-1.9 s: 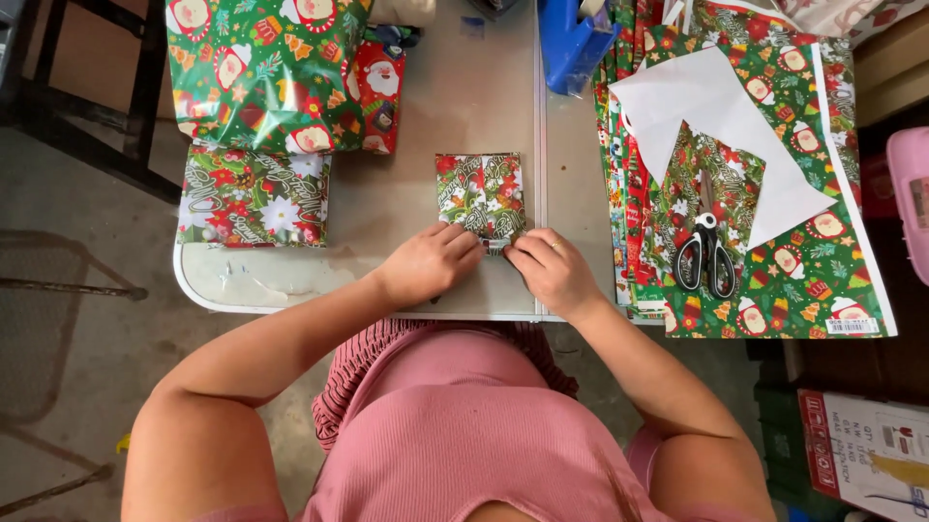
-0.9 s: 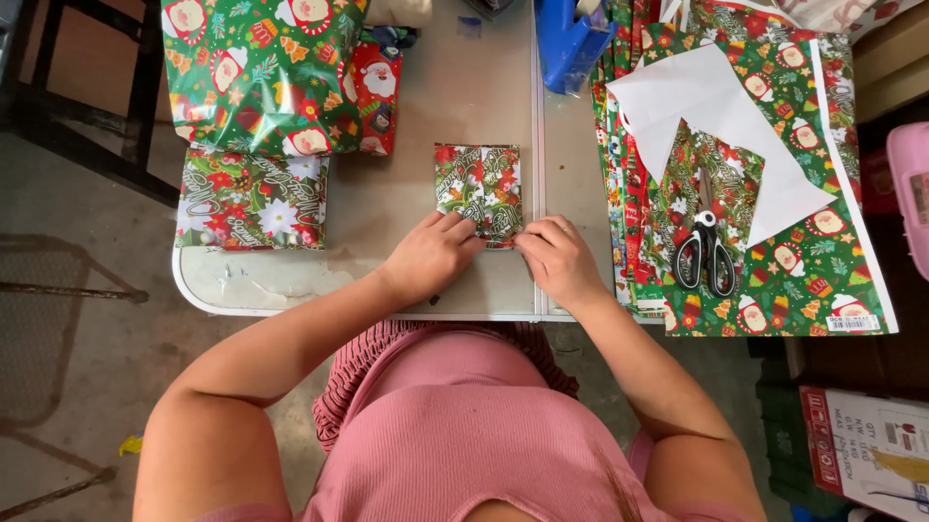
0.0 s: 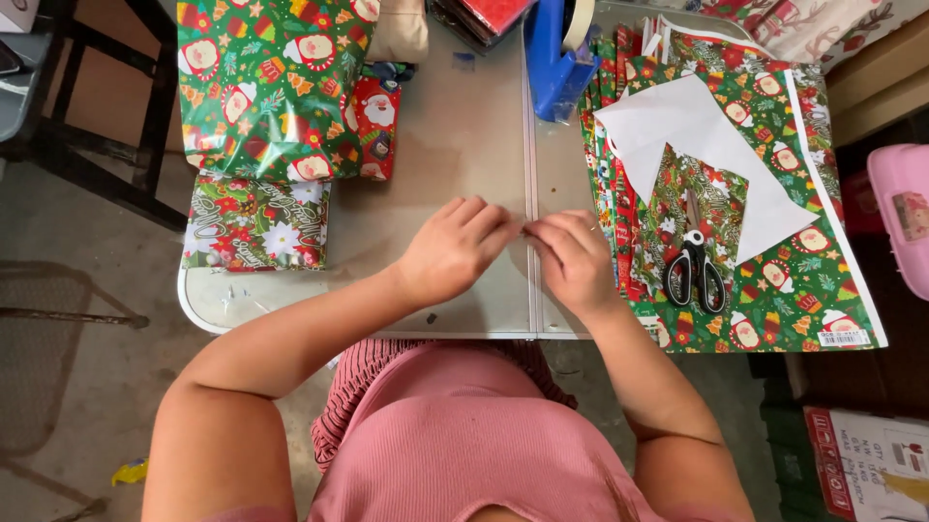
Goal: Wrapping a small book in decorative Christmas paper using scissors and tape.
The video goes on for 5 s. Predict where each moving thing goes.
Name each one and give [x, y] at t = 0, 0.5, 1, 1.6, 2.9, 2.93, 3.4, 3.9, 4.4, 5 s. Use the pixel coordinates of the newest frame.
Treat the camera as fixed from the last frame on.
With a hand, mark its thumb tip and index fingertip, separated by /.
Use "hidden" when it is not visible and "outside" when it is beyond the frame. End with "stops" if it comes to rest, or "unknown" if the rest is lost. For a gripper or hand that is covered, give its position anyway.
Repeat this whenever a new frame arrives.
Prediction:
small book wrapped in floral Christmas paper: [487, 235] [496, 250] [504, 238] [484, 222] [475, 217] stops
left hand: [512, 233]/[505, 233] [515, 232]/[501, 222] [514, 212]/[487, 219] [491, 273]/[478, 278] [490, 263]/[479, 269] [490, 263]/[479, 269] [488, 261]/[479, 267] [493, 262]/[479, 257] [490, 258]/[478, 251] [491, 257]/[477, 247]
right hand: [526, 234]/[527, 229] [521, 225]/[524, 220] [525, 209]/[526, 214] [512, 272]/[510, 271] [517, 259]/[522, 257] [516, 259]/[521, 258] [515, 261]/[516, 261] [513, 256]/[517, 257] stops

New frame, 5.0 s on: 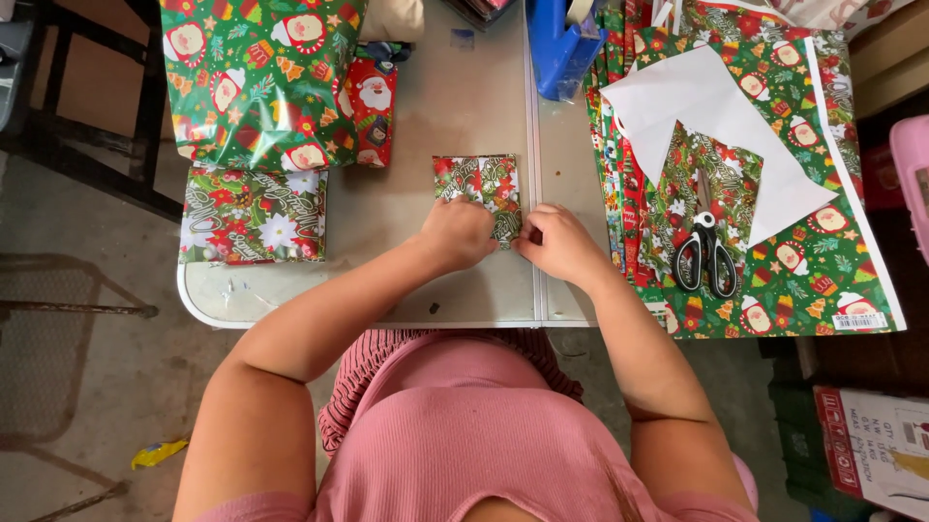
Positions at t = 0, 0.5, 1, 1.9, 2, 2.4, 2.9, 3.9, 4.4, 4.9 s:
left hand: [494, 244]/[480, 233] [493, 242]/[480, 233] [493, 243]/[481, 235] [453, 246]/[449, 241] [450, 250]/[446, 244] [447, 247]/[444, 249] [440, 255]/[447, 234] [448, 244]/[455, 244] [453, 247]/[443, 243] [451, 249]/[436, 246]
right hand: [517, 243]/[526, 242] [518, 242]/[531, 243] [497, 247]/[497, 241] [493, 245]/[491, 247] [492, 244]/[490, 246] [493, 242]/[493, 246] [495, 247]/[494, 251] [495, 243]/[496, 248] [493, 244]/[493, 250] [476, 248]/[494, 246]

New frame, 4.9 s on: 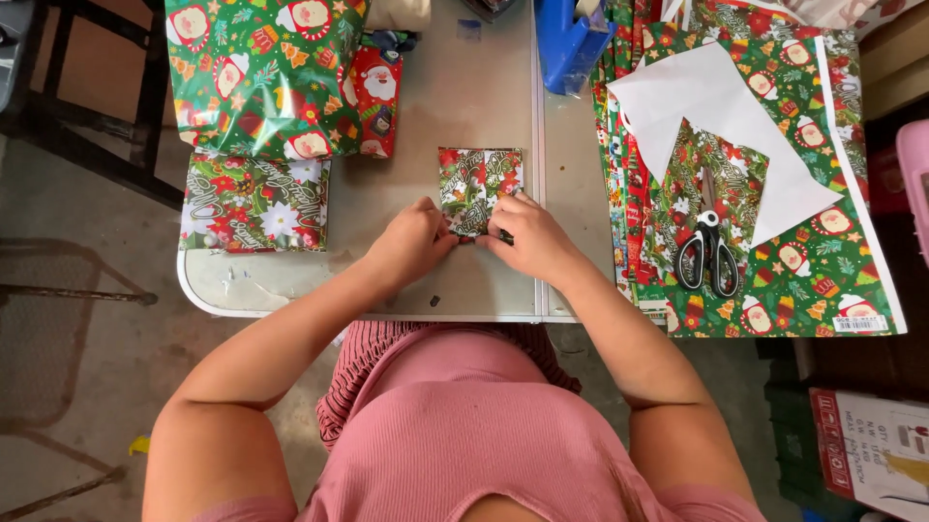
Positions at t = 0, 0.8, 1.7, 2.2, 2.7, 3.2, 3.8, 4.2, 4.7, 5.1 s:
small book wrapped in floral Christmas paper: [480, 194] [483, 194] [481, 195] [481, 195] [480, 193] [478, 191] [479, 254] [471, 251] stops
left hand: [455, 242]/[440, 239] [450, 237]/[445, 223] [462, 248]/[460, 237] [477, 251]/[467, 239] [479, 244]/[466, 240] [481, 241]/[480, 227] [478, 194]/[472, 198] [491, 156]/[489, 150] [612, 26]/[577, 57] [604, 32]/[587, 59]
right hand: [479, 241]/[498, 240] [482, 240]/[502, 242] [514, 243]/[506, 234] [533, 207]/[529, 194] outside/[590, 16] outside/[595, 9] outside/[592, 11] outside [597, 87]/[594, 90] [604, 92]/[599, 106]

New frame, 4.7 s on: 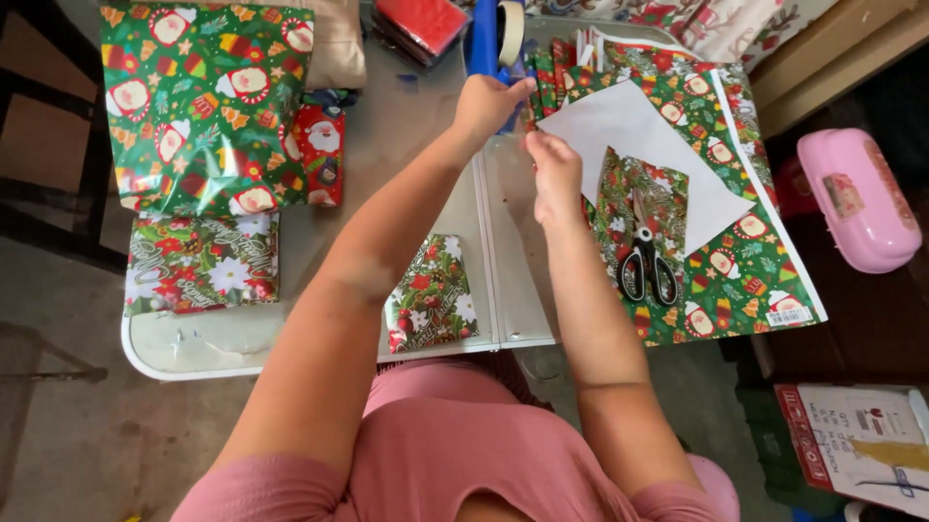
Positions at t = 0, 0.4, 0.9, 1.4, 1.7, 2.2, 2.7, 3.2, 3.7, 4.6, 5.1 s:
strip of clear tape: [528, 113] [533, 117] [494, 126] [410, 222] [403, 237] [419, 232] [409, 211] [435, 236] stops
left hand: [534, 81]/[506, 109] [529, 86]/[517, 110] [487, 92]/[482, 102] [375, 213]/[370, 213] [365, 234]/[368, 244] [386, 223]/[393, 229] [370, 206]/[373, 203] [411, 233]/[412, 184] [401, 228]/[406, 208] [411, 232]/[409, 222] [414, 237]/[411, 229]
right hand: [528, 134]/[527, 136] [535, 138]/[532, 151] [500, 154]/[500, 164] [436, 232]/[430, 224] [438, 240]/[422, 217] [451, 227]/[437, 208] [450, 222]/[438, 203] [454, 228]/[433, 209] [456, 224]/[443, 206] [452, 233]/[447, 217] [449, 239]/[444, 222]

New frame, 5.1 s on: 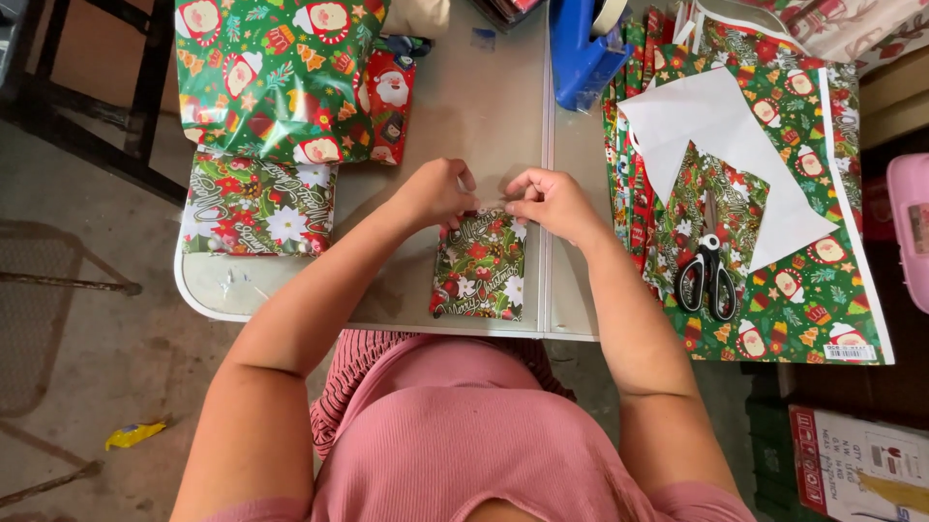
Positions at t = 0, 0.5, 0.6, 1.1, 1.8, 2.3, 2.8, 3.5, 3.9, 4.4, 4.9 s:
small book wrapped in floral Christmas paper: [479, 264] [479, 265] [480, 265] [479, 264] [482, 258] [484, 256] [486, 259] [486, 251] [492, 241] [493, 242] [496, 251]
strip of clear tape: [491, 206] [490, 208] [490, 208] [488, 208] [494, 199] [497, 197] [499, 198] [496, 191] [504, 184] [508, 187] [515, 194]
left hand: [474, 203]/[471, 194] [477, 209]/[470, 189] [477, 209]/[471, 188] [475, 207]/[471, 183] [467, 197]/[466, 183] [460, 198]/[463, 186] [475, 191]/[455, 174] [470, 219]/[451, 170] [473, 214]/[461, 157] [478, 199]/[468, 176] [481, 215]/[480, 182]
right hand: [509, 210]/[506, 191] [504, 215]/[506, 196] [502, 215]/[506, 197] [499, 216]/[506, 197] [514, 207]/[514, 189] [523, 202]/[518, 191] [523, 201]/[518, 190] [530, 204]/[528, 191] [553, 193]/[543, 196] [520, 228]/[527, 210] [516, 204]/[527, 166]

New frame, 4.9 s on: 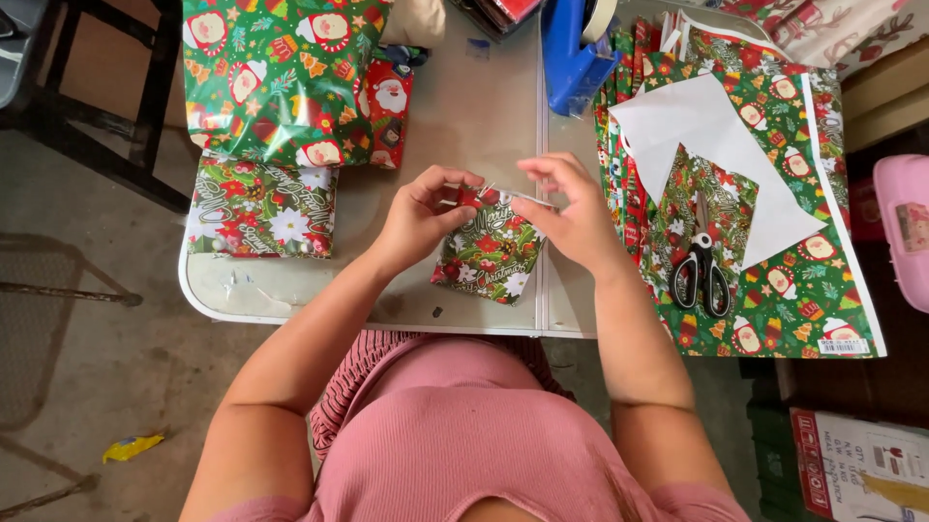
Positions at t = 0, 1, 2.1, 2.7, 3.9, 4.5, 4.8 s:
small book wrapped in floral Christmas paper: [492, 244] [486, 258] [473, 275] [461, 271] [467, 279] [451, 270] [475, 260]
strip of clear tape: [511, 193] [500, 203] [509, 238] [541, 267] [571, 276] [625, 307] [605, 278]
left hand: [478, 215]/[477, 182] [492, 209]/[496, 189] [481, 220]/[491, 203] [466, 215]/[476, 196] [482, 263]/[474, 199] [471, 256]/[471, 218] [482, 208]/[466, 208]
right hand: [512, 202]/[521, 166] [505, 206]/[505, 208] [525, 248]/[523, 250] [555, 269]/[554, 271] [600, 280]/[600, 283] [653, 287]/[651, 291] [604, 250]/[599, 240]

